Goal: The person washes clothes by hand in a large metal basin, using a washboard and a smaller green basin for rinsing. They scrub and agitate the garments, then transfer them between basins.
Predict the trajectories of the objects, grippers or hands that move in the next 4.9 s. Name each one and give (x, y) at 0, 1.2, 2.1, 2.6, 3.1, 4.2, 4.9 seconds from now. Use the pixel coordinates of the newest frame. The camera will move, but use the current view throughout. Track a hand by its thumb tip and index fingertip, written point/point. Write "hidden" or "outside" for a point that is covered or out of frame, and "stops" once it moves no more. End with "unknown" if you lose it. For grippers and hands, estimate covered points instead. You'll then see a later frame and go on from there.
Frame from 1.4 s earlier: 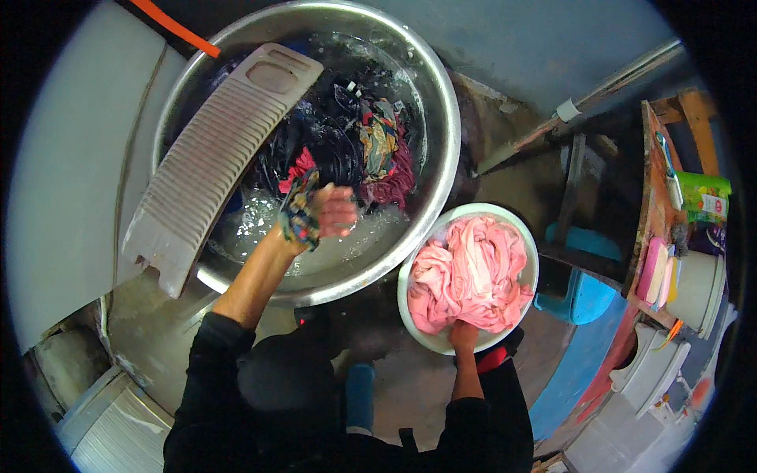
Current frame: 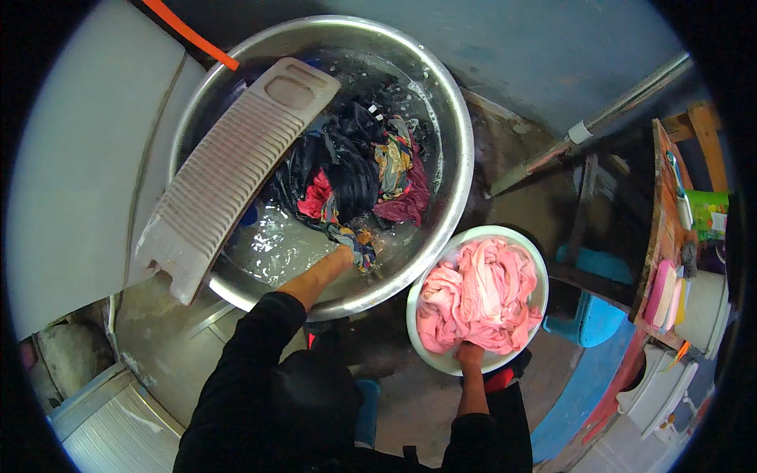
multicolored floral garment: (352, 242) (397, 170) stops
left hand: (367, 253)/(359, 238) (310, 244)/(304, 236) (269, 246)/(267, 229) (284, 246)/(283, 231) (287, 245)/(286, 238) (463, 336)/(471, 326) (269, 227)/(264, 220)
right hand: (455, 354)/(461, 348) (459, 349)/(464, 339) (461, 342)/(464, 338) (462, 342)/(464, 338) (464, 343)/(466, 338) (477, 334)/(467, 322) (466, 350)/(466, 350)

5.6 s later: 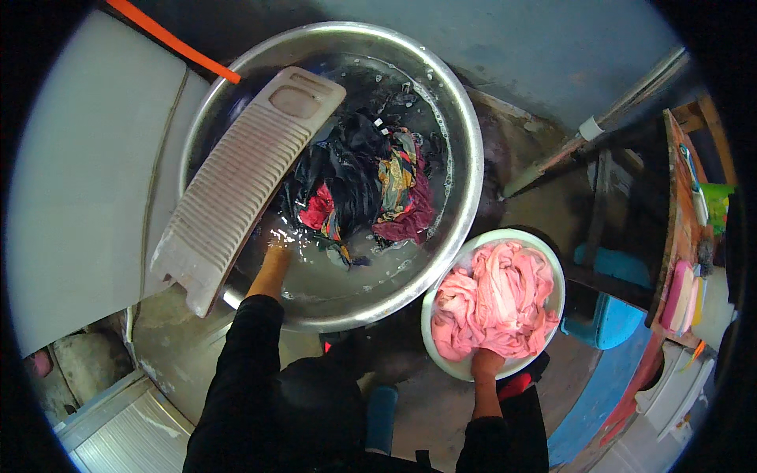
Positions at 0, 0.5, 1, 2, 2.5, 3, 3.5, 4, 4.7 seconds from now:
left hand: (283, 228)/(277, 223) (281, 231)/(277, 227) (295, 234)/(290, 231) (267, 232)/(259, 225) (287, 282)/(283, 276) (317, 285)/(312, 279) (313, 293)/(312, 288) (462, 296)/(449, 279) (209, 196)/(216, 174)
right hand: (480, 345)/(485, 344) (480, 349)/(485, 340) (483, 351)/(486, 348) (470, 345)/(476, 340) (478, 345)/(484, 338) (473, 343)/(477, 342) (473, 359)/(478, 351) (473, 372)/(481, 364) (489, 387)/(495, 374)

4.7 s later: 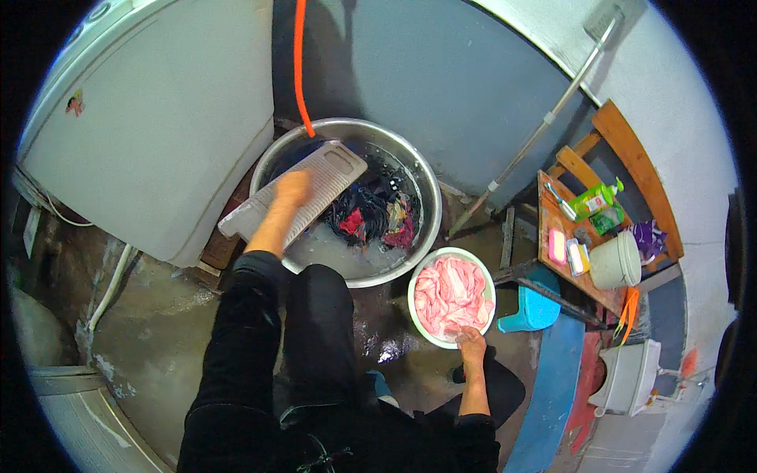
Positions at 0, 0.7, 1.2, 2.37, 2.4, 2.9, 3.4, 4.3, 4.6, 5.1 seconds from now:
beige ribbed washboard: (296, 197) (301, 206) (370, 205) (339, 240) (339, 241) (340, 245) (342, 237) (337, 249) (340, 248) (344, 250)
multicolored floral garment: (397, 213) (397, 213) (397, 213) (397, 213) (397, 213) (397, 213) (394, 212) (410, 137) (464, 89) (341, 202)
left hand: (304, 185)/(309, 176) (254, 217)/(246, 209) (364, 196)/(350, 179) (318, 270)/(305, 265) (320, 266)/(304, 260) (341, 242)/(334, 225) (345, 235)/(338, 220) (339, 252)/(333, 237) (342, 251)/(336, 236) (340, 253)/(335, 243)
right hand: (457, 335)/(458, 327) (477, 259)/(478, 251) (427, 259)/(428, 249) (368, 282)/(374, 274) (368, 283)/(373, 274) (385, 251)/(392, 241) (397, 224)/(399, 217) (453, 102)/(454, 98) (563, 46)/(547, 32) (355, 202)/(356, 200)

